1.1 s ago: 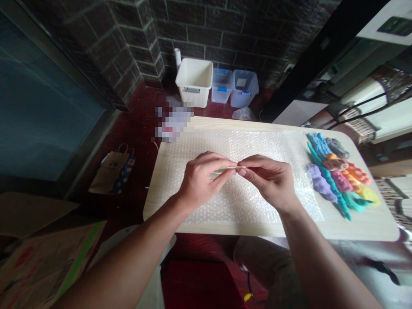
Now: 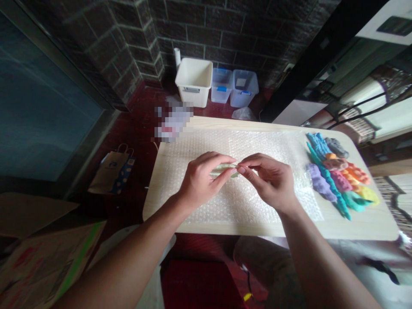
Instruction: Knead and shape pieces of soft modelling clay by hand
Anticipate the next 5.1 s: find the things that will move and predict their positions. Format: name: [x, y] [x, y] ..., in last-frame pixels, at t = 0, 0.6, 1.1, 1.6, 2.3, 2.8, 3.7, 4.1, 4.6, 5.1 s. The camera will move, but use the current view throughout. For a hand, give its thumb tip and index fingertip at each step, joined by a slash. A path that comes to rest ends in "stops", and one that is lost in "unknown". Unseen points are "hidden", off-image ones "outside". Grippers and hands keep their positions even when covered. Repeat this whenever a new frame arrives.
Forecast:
pale green clay piece: [225, 169] [228, 169] [228, 169] [225, 174] [230, 169] [230, 169] [231, 165] [235, 165] stops
right hand: [238, 171]/[238, 169] [242, 170]/[242, 166] [245, 169]/[246, 164] [238, 172]/[238, 170] [239, 171]/[238, 167] stops

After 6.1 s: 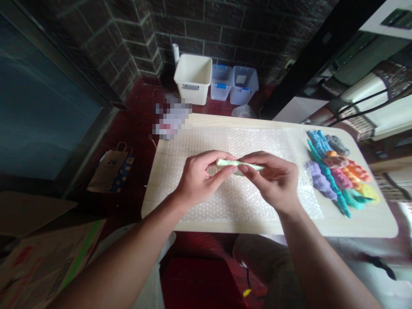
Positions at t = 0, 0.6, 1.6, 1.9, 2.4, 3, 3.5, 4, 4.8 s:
pale green clay piece: [237, 164] [234, 168] [237, 165] [235, 166] [237, 166] [241, 166] [244, 168] [246, 171] [231, 165]

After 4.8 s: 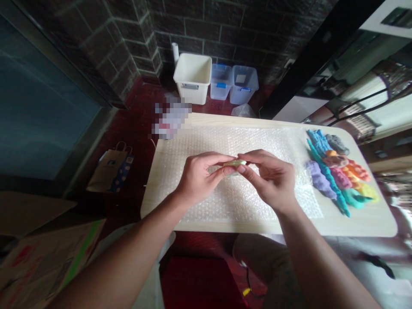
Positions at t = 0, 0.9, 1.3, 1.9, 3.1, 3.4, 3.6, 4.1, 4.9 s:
pale green clay piece: [230, 164] [231, 165] [231, 162] [231, 162] [237, 162] [240, 168] [240, 163] stops

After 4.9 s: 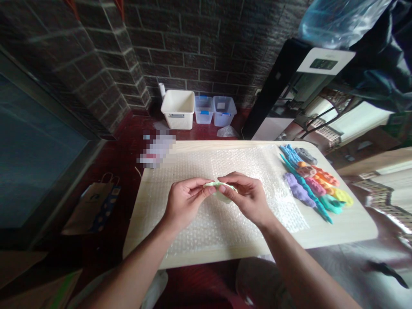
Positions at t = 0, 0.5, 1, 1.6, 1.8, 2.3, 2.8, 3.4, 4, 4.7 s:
pale green clay piece: [219, 186] [221, 187] [215, 185] [217, 188] [216, 186] [218, 185] [218, 183] [214, 181] [215, 182] [208, 178]
left hand: [217, 190]/[216, 184] [216, 188]/[215, 184] [214, 187]/[215, 186] [216, 190]/[217, 187] [216, 189]/[215, 182] [218, 190]/[214, 178] [216, 187]/[211, 175] [215, 186]/[211, 171] [211, 181]/[209, 174] [197, 171]/[196, 164]
right hand: [219, 189]/[218, 182] [216, 191]/[214, 186] [218, 189]/[216, 186] [222, 185]/[220, 184] [226, 182]/[224, 179] [224, 184]/[224, 179] [220, 188]/[222, 180] [218, 187]/[217, 175] [220, 192]/[217, 181] [214, 199]/[215, 190]

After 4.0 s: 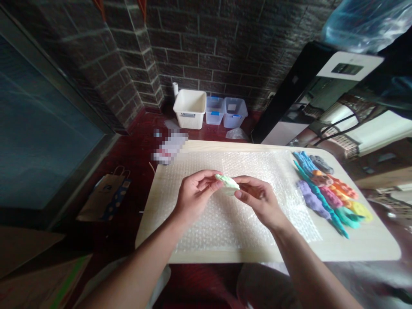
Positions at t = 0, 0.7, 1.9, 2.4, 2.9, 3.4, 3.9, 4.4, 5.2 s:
pale green clay piece: [229, 184] [221, 179] [227, 185] [229, 188] [230, 192] [228, 194] [225, 186] [224, 186] [220, 188]
left hand: [226, 182]/[223, 175] [212, 171]/[210, 165] [231, 190]/[230, 183] [229, 185]/[228, 183] [230, 185]/[231, 184] [229, 187]/[229, 186] [231, 191]/[230, 187] [230, 191]/[230, 186] [230, 191]/[228, 182]
right hand: [234, 194]/[231, 183] [227, 201]/[228, 191] [235, 191]/[235, 187] [235, 194]/[230, 185] [236, 192]/[230, 180] [238, 188]/[235, 177] [233, 191]/[233, 186] stops

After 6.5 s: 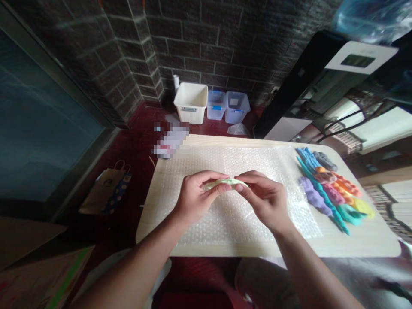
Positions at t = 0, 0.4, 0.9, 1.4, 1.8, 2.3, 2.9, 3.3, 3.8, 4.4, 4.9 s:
pale green clay piece: [226, 182] [230, 182] [229, 183] [234, 184] [238, 185] [237, 184] [232, 186] [234, 183] [235, 180] [229, 178] [227, 175]
left hand: [232, 188]/[230, 179] [232, 187]/[229, 177] [230, 186]/[229, 181] [231, 187]/[230, 182] [231, 186]/[230, 181] [233, 189]/[231, 183] [235, 192]/[231, 180] [233, 190]/[230, 179] [227, 182]/[228, 176] [235, 185]/[229, 168] [220, 171]/[225, 167]

